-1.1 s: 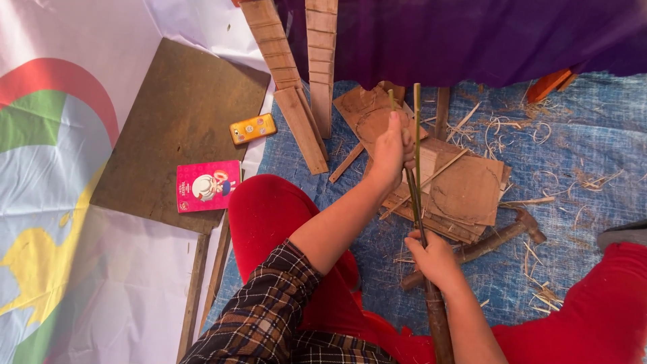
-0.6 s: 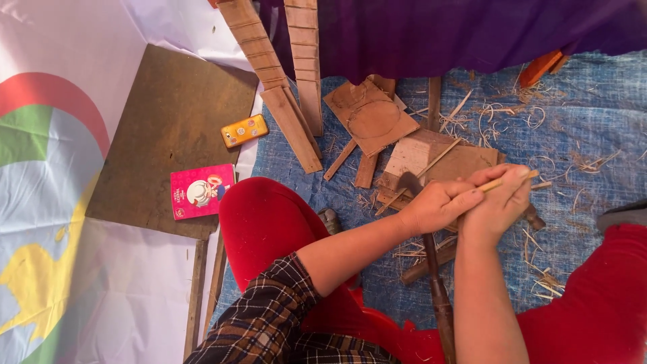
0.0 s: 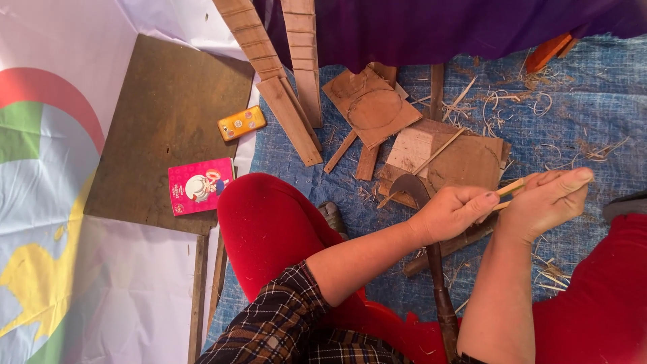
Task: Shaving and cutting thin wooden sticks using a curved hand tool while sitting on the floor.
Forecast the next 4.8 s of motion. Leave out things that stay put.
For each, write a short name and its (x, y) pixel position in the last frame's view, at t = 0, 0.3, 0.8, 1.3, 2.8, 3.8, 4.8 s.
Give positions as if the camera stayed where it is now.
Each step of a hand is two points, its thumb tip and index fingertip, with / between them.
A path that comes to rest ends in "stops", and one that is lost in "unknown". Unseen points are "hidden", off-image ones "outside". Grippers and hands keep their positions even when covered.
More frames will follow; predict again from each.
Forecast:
curved billhook knife with wooden handle: (437, 268) (437, 268) (468, 235) (493, 195) (604, 247) (494, 232) (484, 228)
thin green bamboo stick: (511, 187) (508, 182) (511, 97) (528, 110) (461, 114) (452, 192) (452, 187)
thin green bamboo stick: (502, 205) (522, 172) (570, 88) (582, 99) hidden (544, 261) (544, 261)
left hand: (491, 198)/(481, 223) (487, 189)/(491, 206) (531, 107)/(519, 112) (542, 137)/(525, 87) (450, 163)/(450, 159) (454, 196)/(454, 190) (448, 190)/(447, 186)
right hand: (588, 175)/(552, 187) (553, 174)/(518, 176) (448, 236)/(465, 228) (481, 199)/(494, 211) (552, 235)/(567, 227) (505, 216)/(480, 190) (488, 214)/(467, 239)

